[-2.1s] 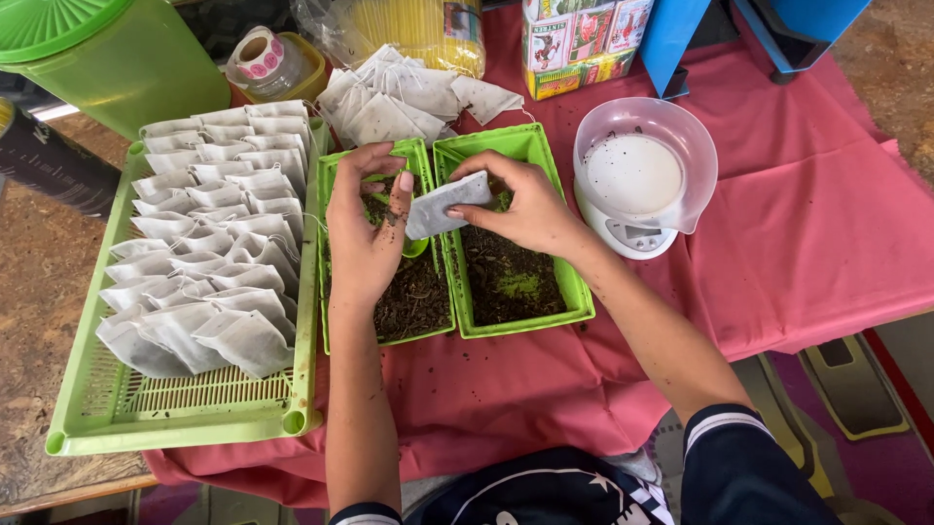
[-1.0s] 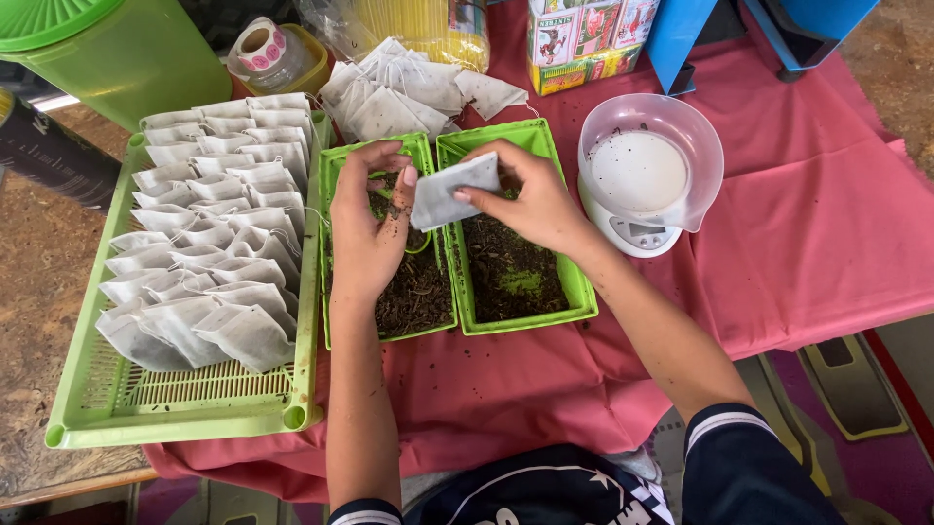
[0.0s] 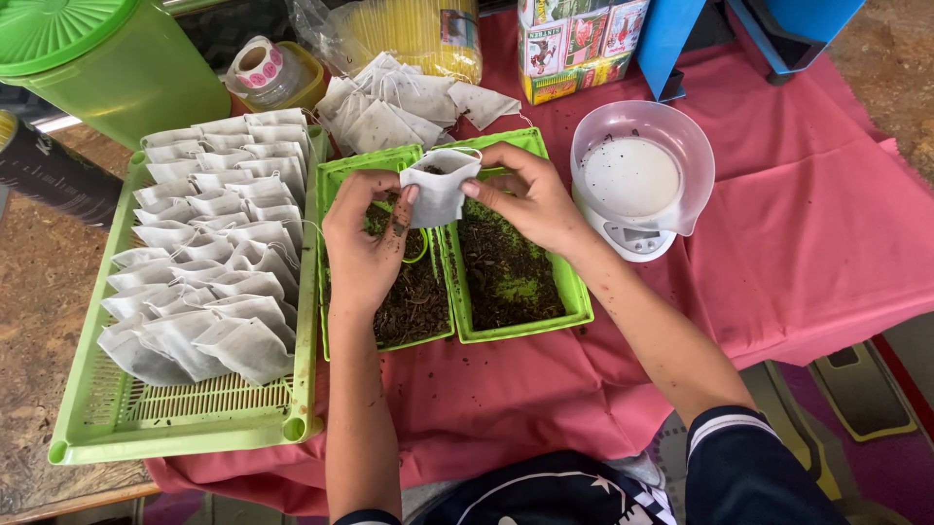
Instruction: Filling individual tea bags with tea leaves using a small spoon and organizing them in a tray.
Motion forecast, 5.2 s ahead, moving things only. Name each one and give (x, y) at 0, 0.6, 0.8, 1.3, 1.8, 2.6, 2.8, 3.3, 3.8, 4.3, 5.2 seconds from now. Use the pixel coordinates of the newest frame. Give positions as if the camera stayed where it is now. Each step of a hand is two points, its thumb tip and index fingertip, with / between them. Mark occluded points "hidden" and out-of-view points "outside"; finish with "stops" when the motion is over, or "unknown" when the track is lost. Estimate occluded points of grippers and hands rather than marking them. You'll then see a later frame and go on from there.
white drawstring tea bag: (439, 187) (447, 198) (448, 197) (434, 184) (437, 210) (448, 226) (447, 225) (452, 218) (450, 206) (443, 209) (440, 212)
left hand: (411, 187)/(408, 184) (424, 195)/(422, 183) (456, 218)/(431, 192) (439, 203)/(422, 186) (420, 197)/(420, 194) (439, 215)/(435, 210) (439, 213)/(434, 211) (441, 208)/(439, 205) (454, 218)/(441, 209) (450, 218)/(440, 189) (430, 208)/(431, 184)
right hand: (473, 192)/(468, 173) (473, 183)/(469, 172) (476, 181)/(474, 171) (456, 214)/(450, 182) (460, 211)/(451, 175) (461, 204)/(452, 192) (461, 204)/(452, 191) (466, 197)/(463, 179) (467, 194)/(465, 181) (464, 197)/(465, 190) (455, 240)/(449, 176)

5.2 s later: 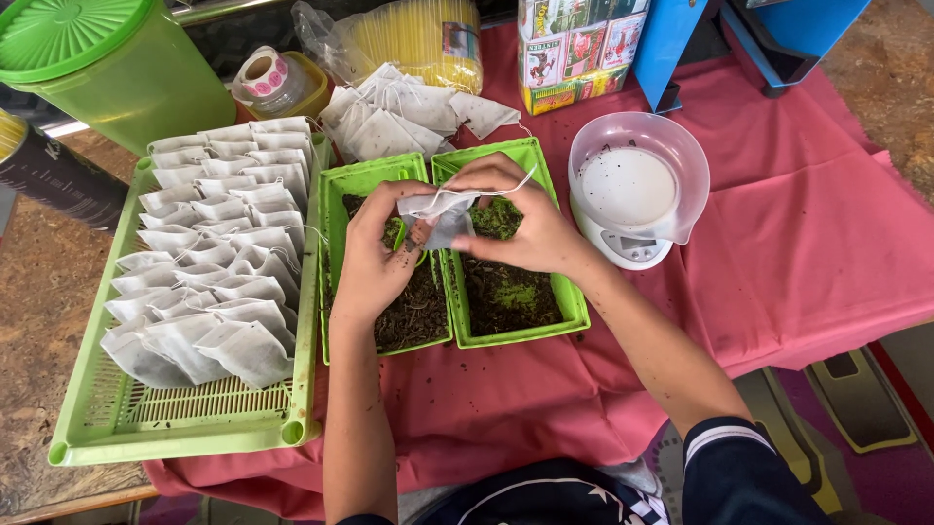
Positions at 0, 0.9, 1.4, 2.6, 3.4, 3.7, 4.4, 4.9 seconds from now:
white drawstring tea bag: (439, 217) (447, 218) (445, 217) (444, 213) (440, 204) (443, 196) (447, 192) (440, 197)
left hand: (429, 214)/(431, 190) (446, 252)/(436, 188) (439, 248)/(436, 183) (447, 248)/(434, 183) (432, 238)/(418, 162) (404, 232)/(392, 161) (395, 222)/(374, 252) (435, 222)/(392, 163)
right hand: (454, 245)/(448, 182) (459, 246)/(458, 177) (458, 244)/(456, 179) (456, 232)/(453, 159) (459, 220)/(460, 164) (468, 213)/(471, 166) (469, 210)/(474, 165) (457, 210)/(459, 154)

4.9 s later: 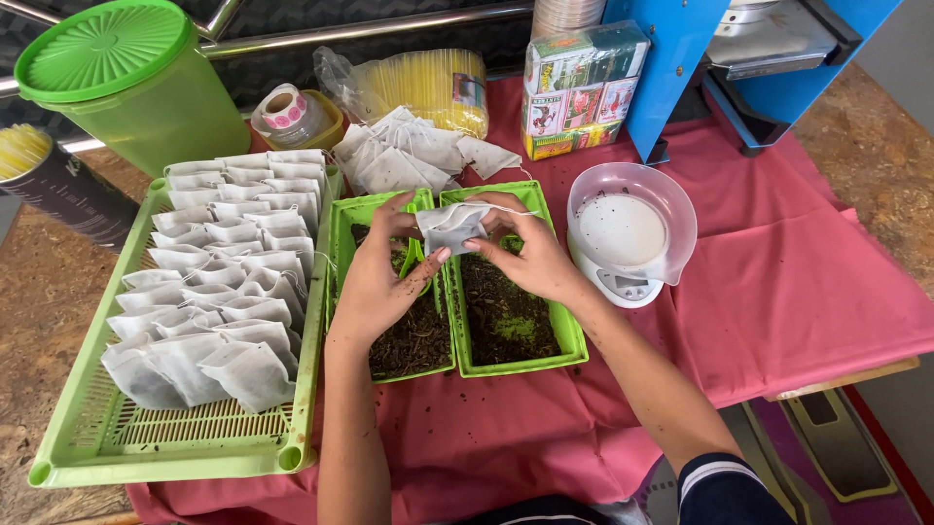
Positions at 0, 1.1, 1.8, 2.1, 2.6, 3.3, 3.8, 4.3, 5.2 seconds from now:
white drawstring tea bag: (452, 229) (459, 251) (459, 250) (453, 245) (455, 244) (451, 234) (441, 217) (452, 209) (459, 222)
left hand: (449, 252)/(411, 196) (441, 254)/(439, 238) (454, 264)/(437, 239) (462, 266)/(446, 244) (461, 265)/(445, 237) (467, 266)/(455, 240) (459, 253)/(453, 241) (455, 261)/(414, 186) (458, 264)/(442, 206)
right hand: (467, 243)/(472, 191) (478, 230)/(469, 231) (478, 238)/(480, 233) (479, 238)/(485, 228) (482, 237)/(484, 226) (472, 258)/(467, 238) (475, 253)/(472, 234) stops

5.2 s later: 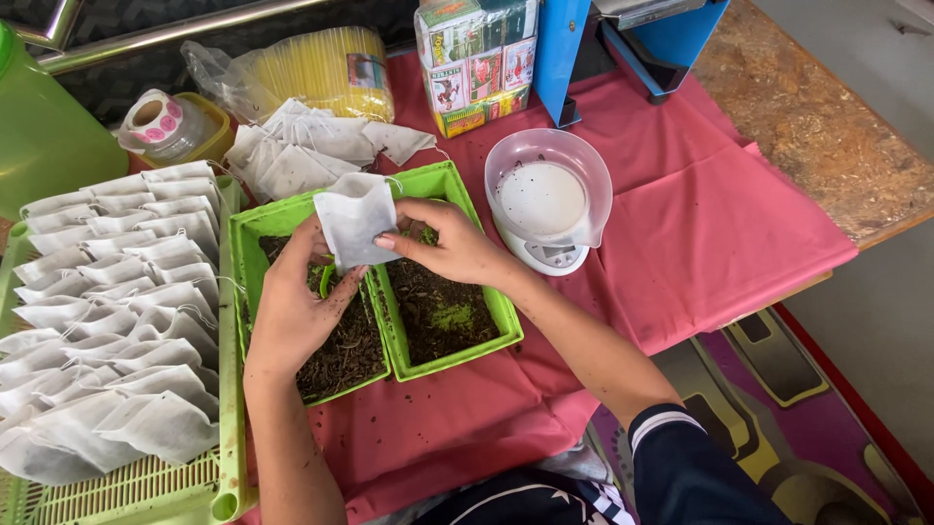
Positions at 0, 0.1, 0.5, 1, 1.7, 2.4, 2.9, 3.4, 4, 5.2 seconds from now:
white drawstring tea bag: (358, 222) (358, 229) (355, 236) (368, 237) (367, 237) (422, 249) (535, 157) (528, 153) (523, 145) (515, 149)
left hand: (365, 266)/(335, 207) (375, 274)/(348, 219) (359, 265)/(344, 236) (366, 263)/(357, 238) (366, 264)/(355, 233) (414, 276)/(402, 261) (528, 161)/(513, 167) (510, 141)/(498, 141) (492, 128)/(486, 125) (489, 126)/(484, 131)
right hand: (381, 240)/(377, 227) (380, 241)/(377, 230) (528, 337)/(531, 333) (566, 295)/(568, 262) (580, 288)/(581, 268) (449, 277)/(466, 274) (548, 161)/(550, 142) (552, 126)/(558, 128) (563, 104)/(560, 104) (581, 95)/(553, 96)

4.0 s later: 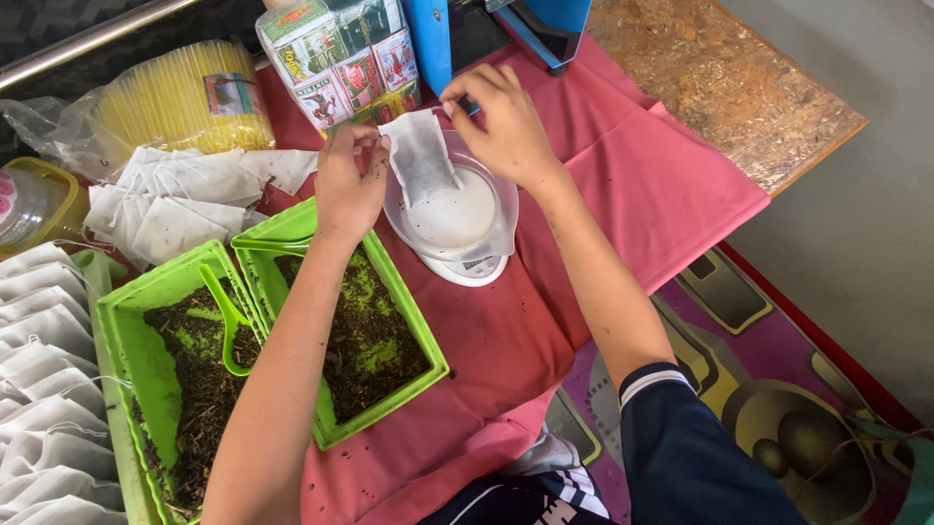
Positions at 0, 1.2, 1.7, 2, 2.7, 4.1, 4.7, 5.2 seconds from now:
white drawstring tea bag: (420, 156) (418, 156) (396, 140) (306, 249) (268, 273) (279, 296) (284, 266) (276, 278)
left hand: (383, 142)/(377, 138) (382, 138)/(380, 141) (372, 145)/(367, 135) (261, 221)/(259, 225) (277, 328)/(264, 305) (253, 327)/(238, 303) (266, 332)/(250, 301) (274, 335)/(239, 295)
right hand: (450, 106)/(447, 106) (465, 97)/(439, 98) (484, 105)/(474, 88) (375, 224)/(367, 193) (307, 271)/(286, 249) (302, 305)/(284, 262) (310, 283)/(288, 239) (315, 277)/(296, 253)

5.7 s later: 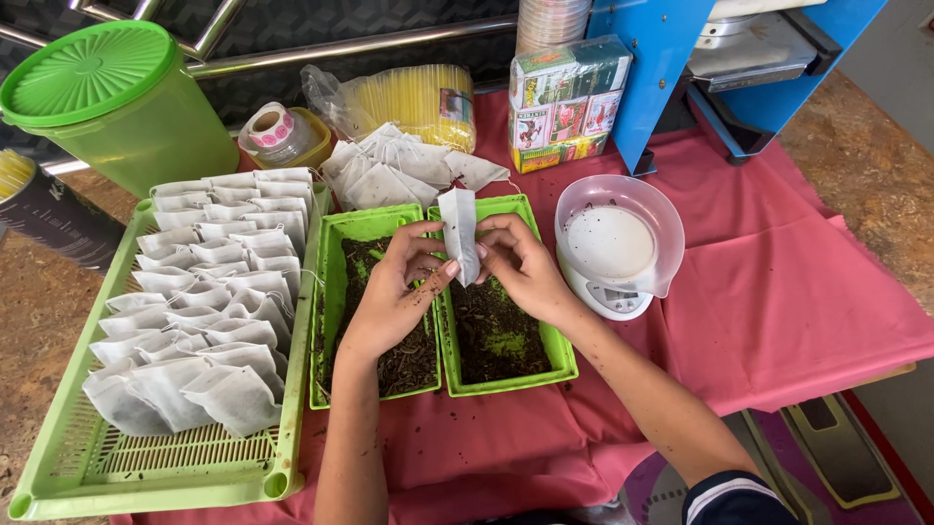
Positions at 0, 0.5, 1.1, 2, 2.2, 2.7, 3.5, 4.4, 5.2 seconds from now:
white drawstring tea bag: (460, 236) (461, 232) (446, 235) (449, 233) (454, 227) (444, 230) (448, 235) (444, 234) (440, 233)
left hand: (457, 268)/(443, 227) (444, 265)/(445, 222) (431, 248)/(436, 244) (429, 245)/(414, 244) (450, 256)/(433, 233) (459, 268)/(434, 232) (450, 262)/(442, 232) (445, 257)/(427, 230) (441, 257)/(423, 230)
right hand: (482, 250)/(477, 227) (485, 242)/(496, 228) (474, 257)/(481, 242) (486, 249)/(481, 238) (487, 247)/(480, 235) (474, 258)/(464, 236) (471, 266)/(467, 230) (475, 260)/(516, 180) (479, 257)/(469, 222)

